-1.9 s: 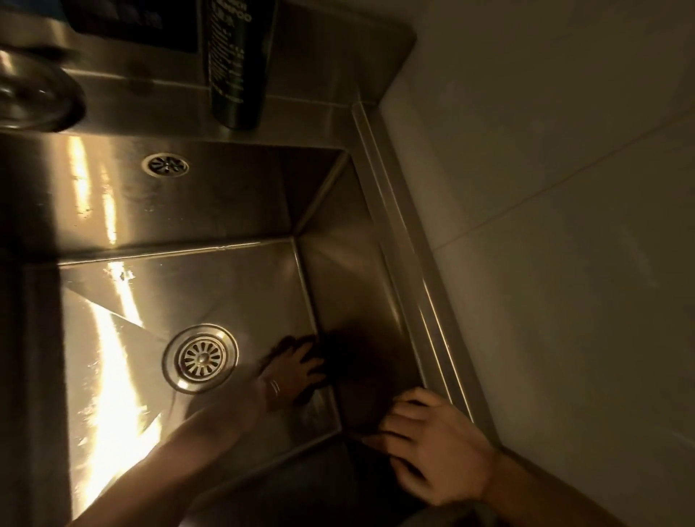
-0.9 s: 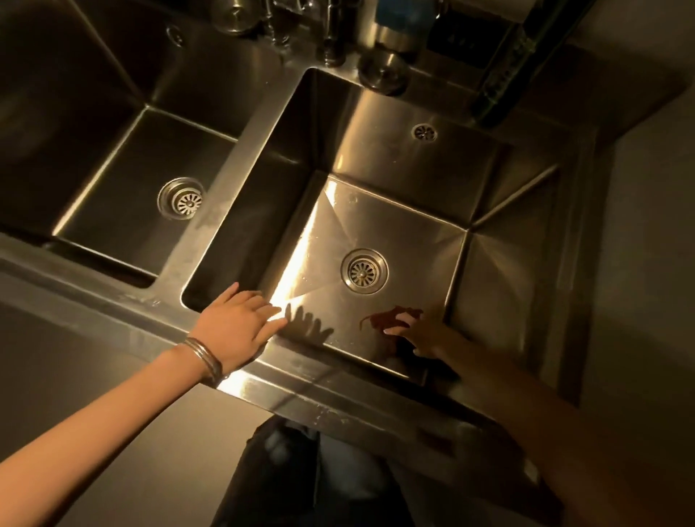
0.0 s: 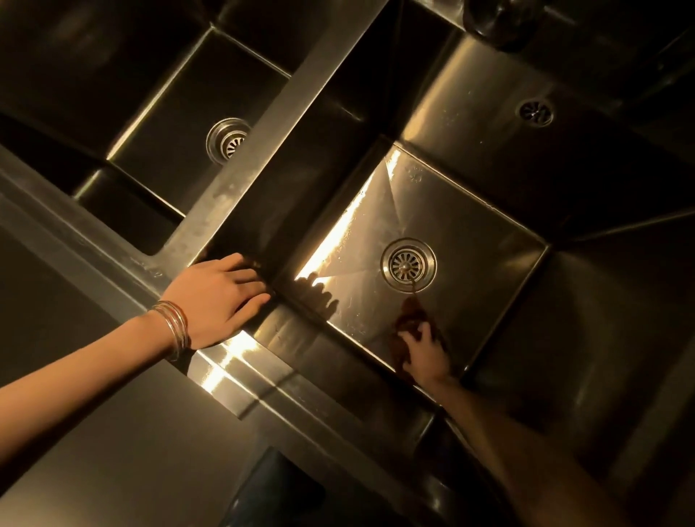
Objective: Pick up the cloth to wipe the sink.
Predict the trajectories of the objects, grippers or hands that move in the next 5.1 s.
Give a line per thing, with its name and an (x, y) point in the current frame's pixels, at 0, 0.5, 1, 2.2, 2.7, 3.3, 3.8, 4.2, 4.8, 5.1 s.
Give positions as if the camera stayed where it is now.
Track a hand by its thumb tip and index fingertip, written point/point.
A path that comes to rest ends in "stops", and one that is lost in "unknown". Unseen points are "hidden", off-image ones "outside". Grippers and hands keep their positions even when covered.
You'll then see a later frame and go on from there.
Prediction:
dark red cloth: (412, 328) (341, 248) (370, 200) (379, 190) (382, 207) (415, 137) (443, 133) (487, 123) (401, 187) (438, 194)
left hand: (270, 284)/(263, 293) (270, 283)/(265, 303) (274, 281)/(289, 267) (311, 152)/(316, 73) (312, 153)/(319, 72) (310, 150)/(318, 74) (311, 151)/(318, 74) (316, 155)/(317, 80) (311, 154)/(332, 86) (312, 155)/(329, 90)
right hand: (402, 361)/(397, 331) (340, 270)/(339, 247) (361, 217)/(362, 202) (368, 217)/(360, 190) (377, 219)/(378, 198) (416, 169)/(407, 139) (439, 139)/(431, 134) (489, 118)/(487, 106) (363, 181)/(368, 163) (423, 203)/(440, 189)

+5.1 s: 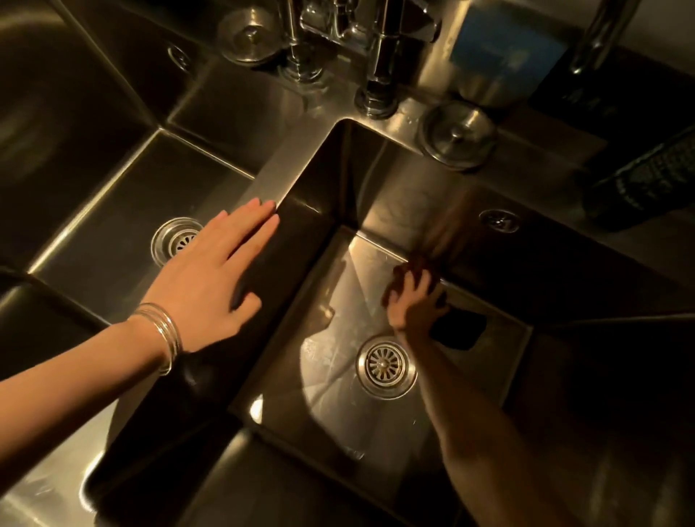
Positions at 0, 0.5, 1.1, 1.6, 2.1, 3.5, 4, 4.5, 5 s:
dark red cloth: (408, 285) (438, 306) (470, 345) (432, 399) outside outside outside (26, 518) outside
left hand: (260, 293)/(276, 218) (259, 294)/(281, 214) (237, 292)/(276, 213) (238, 301)/(268, 215) (215, 500)/(228, 410) outside/(115, 473) outside outside outside
right hand: (394, 296)/(409, 278) (428, 322)/(438, 295) (469, 341)/(480, 311) (436, 422)/(423, 384) outside outside outside outside outside

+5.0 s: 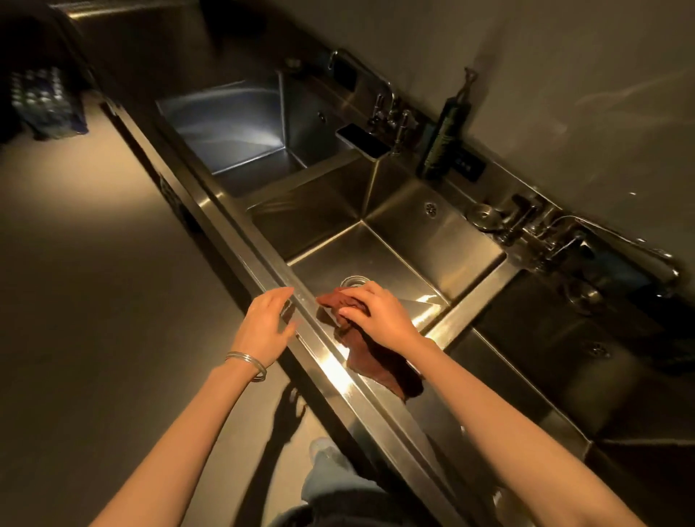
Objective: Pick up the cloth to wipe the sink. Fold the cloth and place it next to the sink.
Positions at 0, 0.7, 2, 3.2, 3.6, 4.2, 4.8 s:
dark red cloth: (367, 343) (227, 225) (80, 53) (144, 54) (171, 62) (160, 53) (168, 60)
left hand: (296, 318)/(292, 285) (184, 207)/(188, 193) (69, 10)/(68, 4) outside/(132, 3) (162, 14)/(164, 18) (143, 52)/(164, 40) (145, 50)/(164, 38)
right hand: (342, 307)/(339, 290) (240, 223)/(246, 196) (114, 65)/(129, 58) (201, 43)/(202, 41) (225, 40)/(229, 43) (153, 63)/(157, 60) (213, 59)/(220, 58)

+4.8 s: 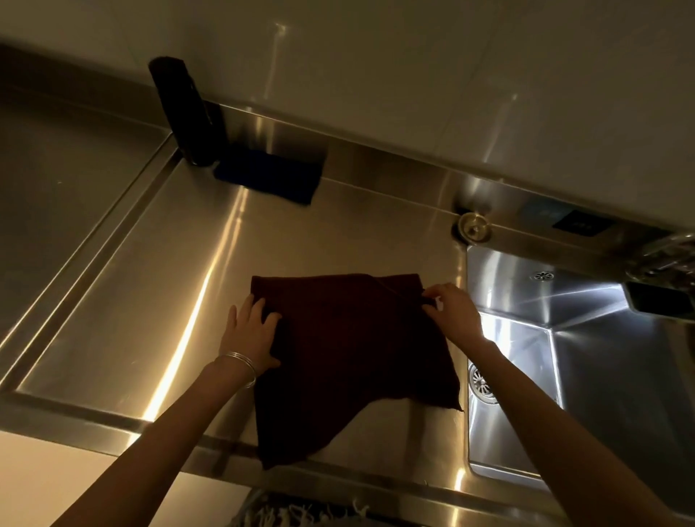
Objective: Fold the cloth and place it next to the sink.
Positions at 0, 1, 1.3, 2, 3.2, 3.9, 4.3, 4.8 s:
dark red cloth: (345, 350) (340, 342) (338, 346) (341, 354) (350, 309) (313, 317) (313, 313) (329, 340)
left hand: (282, 357)/(279, 306) (318, 417)/(315, 394) (295, 432)/(301, 398) (238, 446)/(264, 411) (304, 288)/(294, 266) (270, 334)/(282, 287) (335, 419)/(331, 388) (264, 451)/(270, 437)
right hand: (424, 308)/(424, 296) (427, 422)/(424, 394) (438, 416)/(429, 403) (438, 436)/(436, 424) (437, 306)/(429, 293) (389, 351)/(379, 346) (423, 350)/(410, 335) (424, 415)/(419, 396)

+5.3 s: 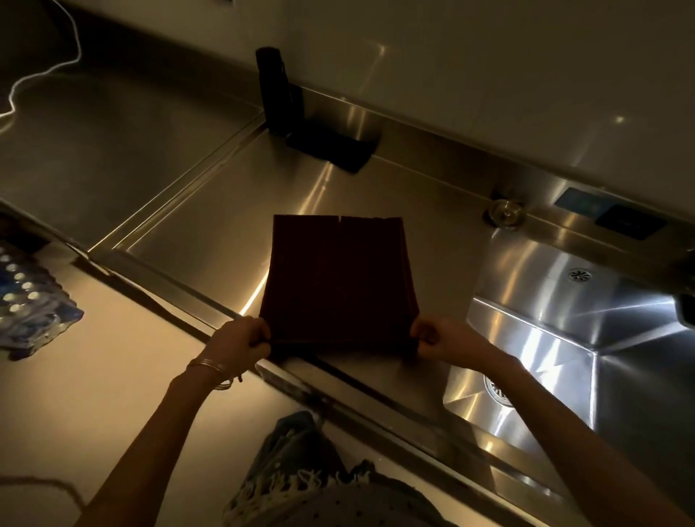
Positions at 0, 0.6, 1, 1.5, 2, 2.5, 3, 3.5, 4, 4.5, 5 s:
dark red cloth: (339, 285) (338, 298) (343, 295) (345, 296) (357, 239) (361, 243) (319, 266) (311, 270) stops
left hand: (267, 344)/(268, 338) (262, 269)/(265, 268) (281, 247)/(281, 245) (290, 259)/(291, 242) (302, 202)/(304, 194) (293, 229)/(302, 226) (275, 218)/(290, 213) (262, 284)/(283, 272) (267, 289)/(278, 274) (280, 337)/(280, 318) (270, 320)/(279, 310)
right hand: (418, 348)/(411, 338) (416, 271)/(411, 271) (412, 256)/(412, 260) (402, 273)/(404, 259) (442, 231)/(441, 224) (395, 308)/(391, 298) (280, 320)/(281, 305) (355, 310)/(348, 304) (355, 337)/(354, 322) (352, 310)/(353, 304) (352, 318)/(347, 311)

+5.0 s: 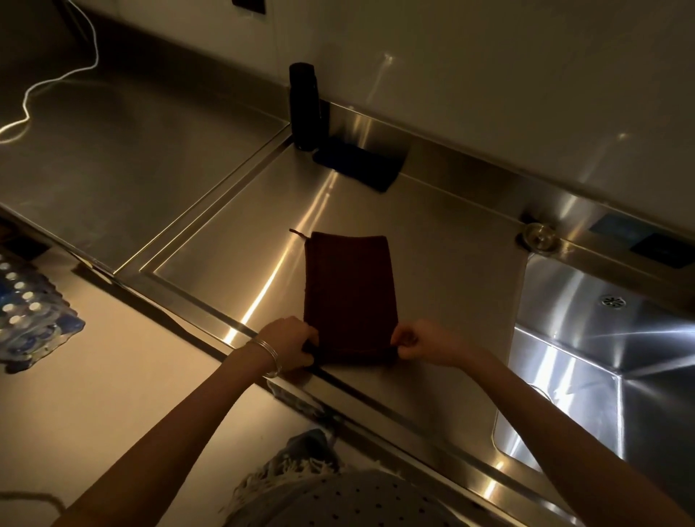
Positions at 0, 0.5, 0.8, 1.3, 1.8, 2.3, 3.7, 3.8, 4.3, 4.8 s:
dark red cloth: (350, 298) (350, 308) (349, 309) (349, 308) (348, 322) (347, 318) (352, 293) stops
left hand: (312, 352)/(318, 340) (308, 313)/(310, 309) (305, 309)/(303, 308) (303, 378)/(308, 347) (310, 335)/(308, 335) (307, 310)/(299, 303) (318, 272)/(301, 278) (320, 277)/(304, 278) (315, 276)/(305, 269) (309, 280)/(306, 277)
right hand: (398, 350)/(391, 342) (396, 316)/(394, 314) (395, 316)/(395, 314) (390, 359)/(384, 338) (400, 344)/(393, 336) (392, 333)/(393, 320) (389, 284)/(398, 282) (389, 288)/(394, 283) (391, 294)/(398, 292) (391, 297)/(395, 286)

